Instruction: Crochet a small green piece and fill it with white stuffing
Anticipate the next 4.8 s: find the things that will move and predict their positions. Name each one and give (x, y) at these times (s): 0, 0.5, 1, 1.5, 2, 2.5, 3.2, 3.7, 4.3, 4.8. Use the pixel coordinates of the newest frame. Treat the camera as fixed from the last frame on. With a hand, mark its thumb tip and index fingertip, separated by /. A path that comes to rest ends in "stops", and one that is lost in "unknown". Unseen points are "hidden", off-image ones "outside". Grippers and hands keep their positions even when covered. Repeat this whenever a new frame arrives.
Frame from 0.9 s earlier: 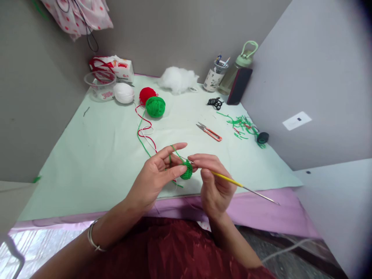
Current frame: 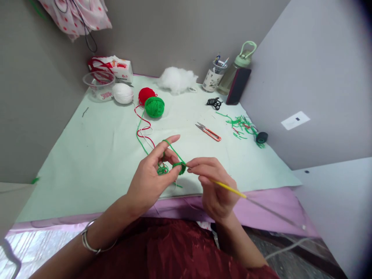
yellow-handled crochet hook: (229, 188) (235, 191) (235, 178) (234, 186) (229, 195) (235, 174) (213, 196) (222, 168) (220, 163) (224, 155)
small green crochet piece: (181, 167) (183, 168) (183, 168) (182, 166) (184, 168) (181, 173) (182, 176) (186, 173) stops
left hand: (183, 166)/(180, 138) (183, 165)/(182, 144) (184, 164)/(182, 146) (181, 165)/(181, 149) (185, 166)/(182, 144) (186, 167)/(185, 146) (187, 163)/(190, 149) (191, 168)/(191, 148) (191, 171)/(194, 151) (192, 175)/(193, 151)
right hand: (199, 176)/(187, 173) (205, 179)/(191, 175) (207, 172)/(193, 173) (205, 175)/(192, 174) (198, 176)/(187, 172) (210, 169)/(201, 167) (193, 171)/(186, 167) (199, 165)/(193, 164) (204, 161)/(196, 163) (215, 155)/(204, 161)

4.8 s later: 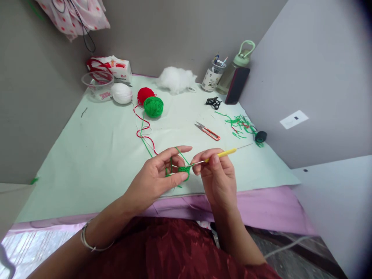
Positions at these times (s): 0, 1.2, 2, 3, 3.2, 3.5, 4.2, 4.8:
yellow-handled crochet hook: (222, 154) (233, 160) (240, 192) (224, 171) (206, 197) (230, 161) (227, 155) (216, 217)
left hand: (190, 175)/(191, 151) (187, 172)/(191, 152) (182, 173)/(188, 152) (190, 169)/(192, 151) (190, 164)/(189, 145) (185, 163)/(191, 150) (188, 174)/(192, 152) (182, 168)/(188, 152)
right hand: (213, 154)/(202, 160) (218, 160)/(209, 164) (207, 180)/(197, 177) (201, 166)/(193, 165) (190, 172)/(183, 167) (212, 160)/(201, 161) (212, 157)/(202, 163) (190, 183)/(181, 181)

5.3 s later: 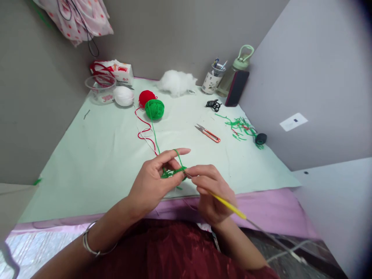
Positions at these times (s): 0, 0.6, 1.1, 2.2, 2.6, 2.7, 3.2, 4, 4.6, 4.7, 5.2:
yellow-handled crochet hook: (229, 206) (209, 206) (235, 170) (220, 167) (216, 160) (217, 158) (215, 156) (211, 137) (198, 119) (197, 118) (197, 109)
small green crochet piece: (181, 171) (185, 172) (185, 176) (188, 173) (190, 174) (190, 173) (193, 174) (191, 153) (185, 137) (185, 137) (170, 124)
left hand: (184, 171)/(188, 152) (191, 170)/(191, 151) (189, 174)/(192, 154) (193, 173)/(185, 164) (193, 174)/(186, 154) (191, 173)/(187, 150) (191, 179)/(187, 154) (193, 150)/(185, 147) (191, 137)/(179, 140) (191, 137)/(180, 141) (176, 121)/(167, 127)
right hand: (200, 185)/(189, 181) (192, 179)/(186, 174) (218, 169)/(210, 169) (200, 164)/(193, 163) (201, 161)/(195, 161) (205, 158)/(198, 159) (215, 157)/(208, 169) (195, 127)/(186, 127) (189, 111)/(184, 113) (189, 111)/(185, 113) (195, 108)/(194, 118)

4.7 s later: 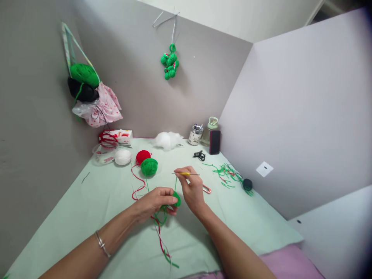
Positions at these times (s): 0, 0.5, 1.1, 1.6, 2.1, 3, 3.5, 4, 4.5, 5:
yellow-handled crochet hook: (186, 174) (185, 165) (165, 192) stops
small green crochet piece: (176, 200) (162, 186) (173, 182) (182, 174) (181, 176) (191, 172) (194, 178) (203, 172) (212, 167) (179, 182)
left hand: (181, 201)/(172, 204) (167, 184)/(160, 189) (167, 187)/(164, 181) (136, 165)/(134, 169) (144, 176)/(152, 170) (146, 176)/(147, 171) (163, 195)/(168, 195) (168, 193)/(168, 195) (161, 192)/(159, 191) (160, 183)/(158, 183)
right hand: (177, 173)/(174, 175) (182, 169)/(183, 176) (167, 184)/(168, 182) (182, 167)/(181, 172) (180, 169)/(178, 176) (191, 165)/(191, 169) (194, 167)/(195, 176) (203, 163)/(204, 167) (211, 158)/(215, 160) (174, 174)/(177, 180)

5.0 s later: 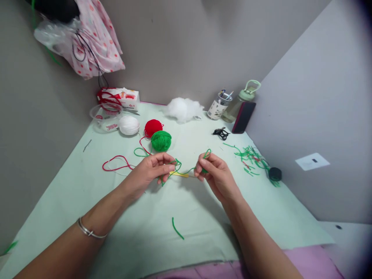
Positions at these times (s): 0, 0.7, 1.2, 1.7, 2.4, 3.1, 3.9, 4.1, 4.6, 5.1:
small green crochet piece: (204, 169) (204, 161) (212, 170) (236, 154) (257, 148) (262, 147) (188, 180) (189, 169) (185, 175) (183, 177)
left hand: (178, 167)/(174, 166) (160, 151)/(161, 137) (164, 158)/(164, 135) (168, 179)/(183, 164) (158, 169)/(169, 158) (113, 131)/(116, 131) (180, 168)/(176, 172) (177, 162)/(172, 168) (182, 176)/(175, 179) (160, 154)/(156, 167)
right hand: (198, 158)/(200, 164) (202, 160)/(205, 171) (196, 170)/(197, 174) (239, 144)/(238, 150) (260, 138)/(261, 144) (262, 139)/(261, 144) (183, 171)/(181, 183) (185, 170)/(180, 168) (184, 170)/(181, 172) (182, 173)/(180, 177)

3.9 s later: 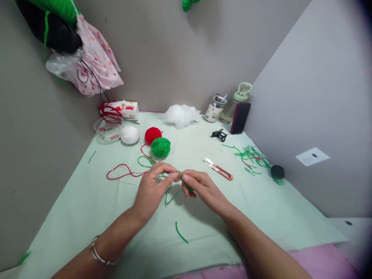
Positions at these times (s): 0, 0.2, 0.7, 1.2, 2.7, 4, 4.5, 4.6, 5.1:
small green crochet piece: (187, 184) (188, 173) (184, 179) (183, 181) (181, 173) (199, 160) (179, 177) stops
left hand: (178, 172)/(176, 176) (174, 167)/(171, 173) (180, 180)/(175, 183) (157, 161)/(155, 173) (171, 174)/(174, 173) (168, 175)/(176, 164) (180, 175)/(174, 178) (179, 176)/(174, 178) (176, 182)/(172, 183)
right hand: (181, 175)/(180, 187) (184, 174)/(179, 172) (182, 174)/(180, 177) (181, 177)/(179, 181) (186, 172)/(188, 174) (196, 163)/(197, 168) (183, 183)/(183, 182) (180, 186)/(182, 183) (186, 181)/(185, 185)

